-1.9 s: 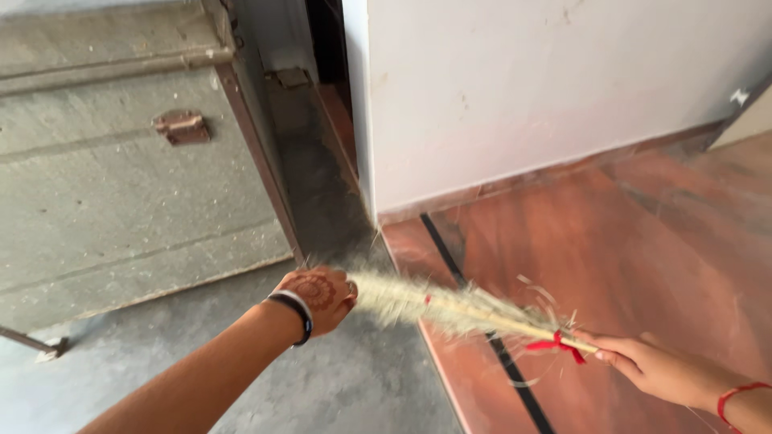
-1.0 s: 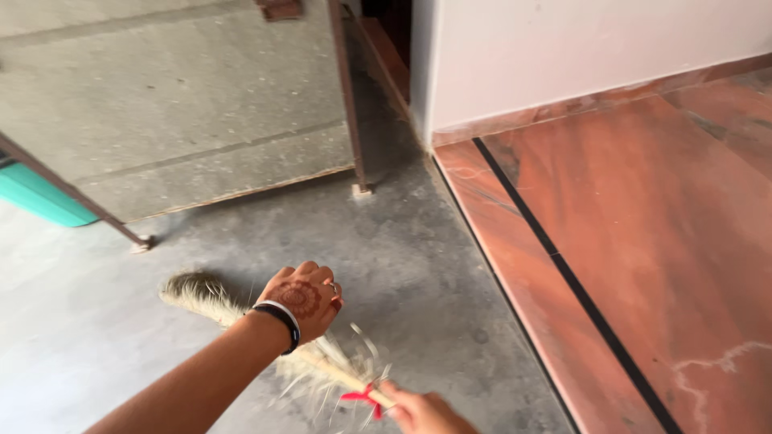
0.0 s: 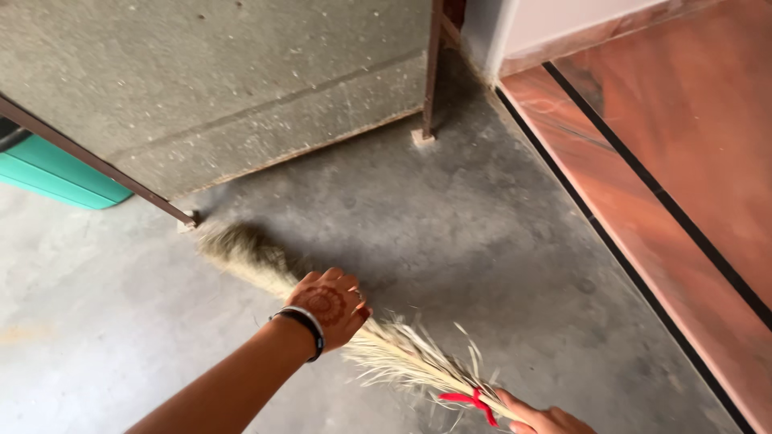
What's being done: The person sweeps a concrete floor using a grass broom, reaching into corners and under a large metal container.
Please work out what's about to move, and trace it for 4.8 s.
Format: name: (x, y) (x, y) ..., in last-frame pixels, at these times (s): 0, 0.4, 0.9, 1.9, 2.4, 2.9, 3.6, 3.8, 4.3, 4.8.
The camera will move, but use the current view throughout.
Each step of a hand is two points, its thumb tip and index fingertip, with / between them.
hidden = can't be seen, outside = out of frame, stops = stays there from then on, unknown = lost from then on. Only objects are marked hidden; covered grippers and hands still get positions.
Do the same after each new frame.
grass broom with red ties: (357, 325) (428, 229) (402, 184) (413, 132) (375, 126) (394, 95) (343, 122) (336, 131) (387, 103) (352, 119)
left hand: (366, 312)/(353, 305) (325, 265)/(316, 270) (355, 229)/(350, 229) (336, 201)/(325, 188) (332, 197)/(314, 177) stops
right hand: (524, 426)/(505, 388) (536, 364)/(535, 339) (481, 276)/(479, 266) (422, 173)/(426, 156) (411, 154)/(406, 138) (396, 114)/(401, 114) (363, 134)/(357, 122) (380, 146)/(372, 131) (394, 122)/(402, 108) (360, 127)/(371, 124)

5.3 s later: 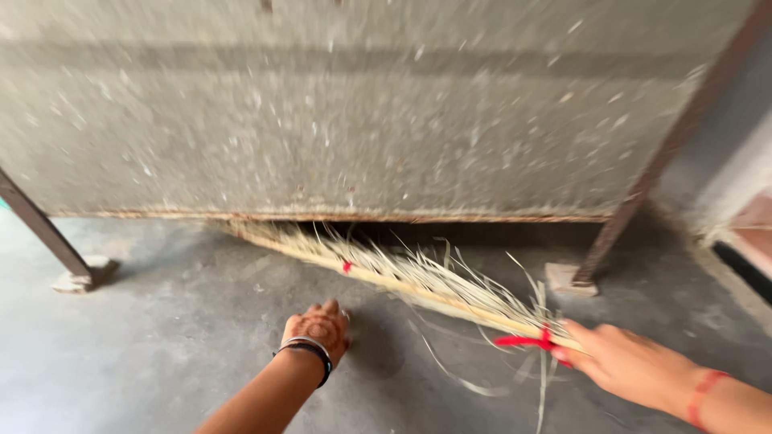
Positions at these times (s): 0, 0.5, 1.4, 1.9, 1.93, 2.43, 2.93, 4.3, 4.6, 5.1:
grass broom with red ties: (368, 270) (483, 267) (416, 342) (575, 323) (574, 319) (422, 264) (394, 374) hidden outside (243, 398)
left hand: (351, 344)/(343, 318) (291, 351)/(292, 326) (298, 371)/(298, 325) (316, 375)/(314, 334) (308, 377)/(305, 336) (116, 380)/(120, 343) (164, 345)/(171, 306) outside outside outside
right hand: (559, 352)/(558, 335) (654, 400)/(659, 358) outside/(658, 393) outside outside (538, 366)/(532, 321) outside/(675, 399) unknown

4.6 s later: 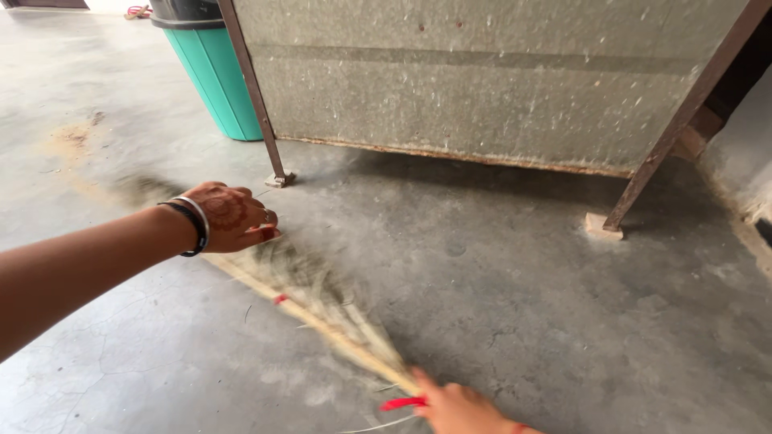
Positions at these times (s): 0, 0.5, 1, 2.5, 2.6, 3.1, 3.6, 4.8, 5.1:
grass broom with red ties: (289, 293) (374, 247) (213, 269) outside (292, 396) (186, 205) (0, 388) (174, 252) (65, 231)
left hand: (275, 234)/(267, 228) (236, 254)/(234, 253) (120, 309)/(122, 305) (168, 368)/(144, 379) (169, 367)/(141, 381) (69, 339)/(27, 354) outside outside outside
right hand: (416, 411)/(413, 370) (515, 343)/(500, 307) (344, 349)/(343, 328) (474, 323)/(433, 316) (465, 298)/(430, 288) (313, 235)/(310, 220) (277, 329)/(270, 302) (229, 255)/(221, 286) (119, 322)/(82, 362)

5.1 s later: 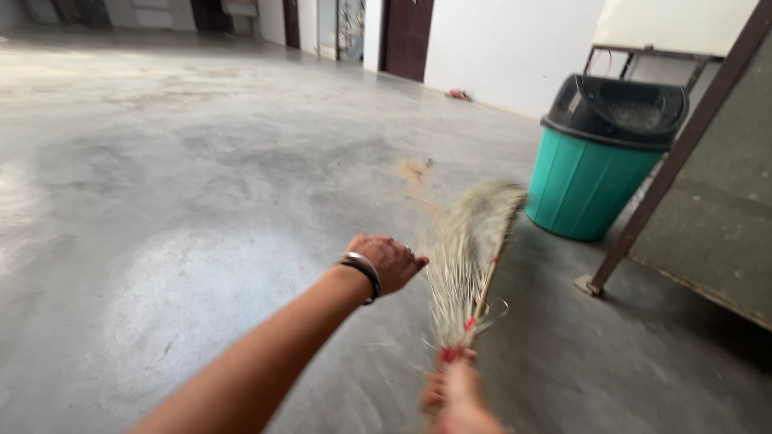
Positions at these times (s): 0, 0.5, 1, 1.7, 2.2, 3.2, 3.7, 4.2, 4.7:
grass broom with red ties: (480, 262) (503, 286) (422, 230) (148, 314) (355, 287) outside (321, 247) (303, 211) outside
left hand: (424, 262)/(395, 274) (335, 267)/(301, 290) (327, 244)/(306, 262) (297, 276)/(281, 282) (265, 325)/(253, 332) (144, 397)/(107, 425) (242, 344)/(197, 365) (195, 292)/(183, 297) (132, 266)/(122, 264)
right hand: (473, 348)/(442, 362) (452, 351)/(446, 359) (418, 299)/(412, 312) (358, 375)/(361, 391) (465, 357)/(470, 369) (250, 433)/outside (363, 306)/(367, 328) (362, 283)/(366, 301) (131, 368)/(155, 382)

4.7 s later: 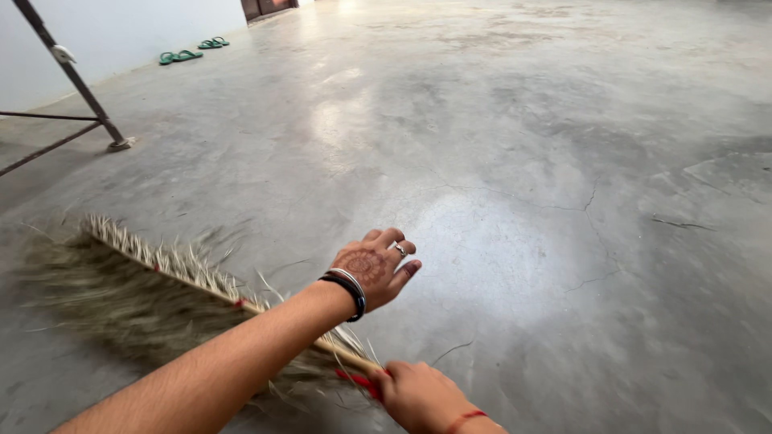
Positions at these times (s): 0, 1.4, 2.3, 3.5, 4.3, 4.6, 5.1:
grass broom with red ties: (223, 307) (516, 140) (742, 239) (551, 162) outside outside outside
left hand: (418, 264)/(409, 250) (457, 193)/(452, 186) (522, 204)/(509, 202) (578, 167)/(558, 163) outside/(753, 207) outside outside
right hand: (378, 371)/(392, 393) (599, 254)/(585, 285) (754, 339)/(750, 365) (601, 248)/(599, 240) outside outside outside

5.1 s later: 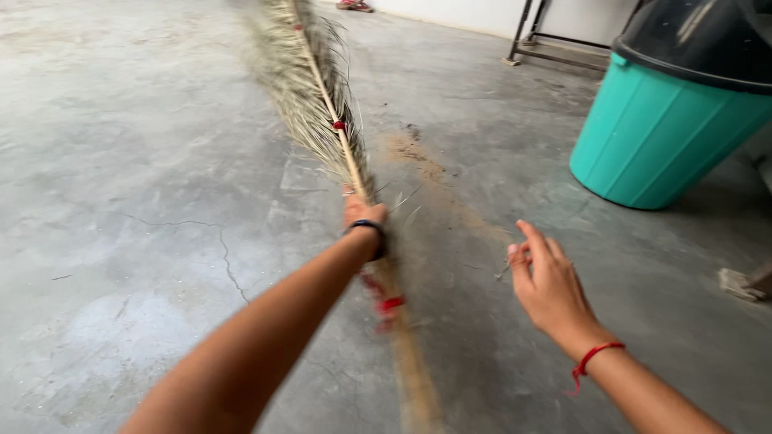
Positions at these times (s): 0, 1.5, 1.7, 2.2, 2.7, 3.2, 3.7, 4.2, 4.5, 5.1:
grass broom with red ties: (337, 125) (422, 223) (445, 245) (534, 271) (426, 224) (451, 236) (451, 221) (409, 234) (387, 254) (328, 332)
left hand: (379, 205)/(343, 180) (375, 261)/(385, 238) (384, 275)/(402, 249) (488, 297)/(495, 282) (402, 255)/(400, 243) (419, 266)/(421, 249) (405, 263)/(409, 242) (371, 271)/(373, 253) (321, 300)/(337, 268) (242, 361)/(272, 338)
right hand: (508, 249)/(518, 223) (548, 213)/(556, 184) (551, 206)/(557, 177) (597, 221)/(604, 198) (551, 217)/(556, 193) (577, 215)/(582, 193) (562, 199)/(565, 176) (517, 214)/(517, 191) (497, 219)/(497, 195) (416, 259)/(413, 238)

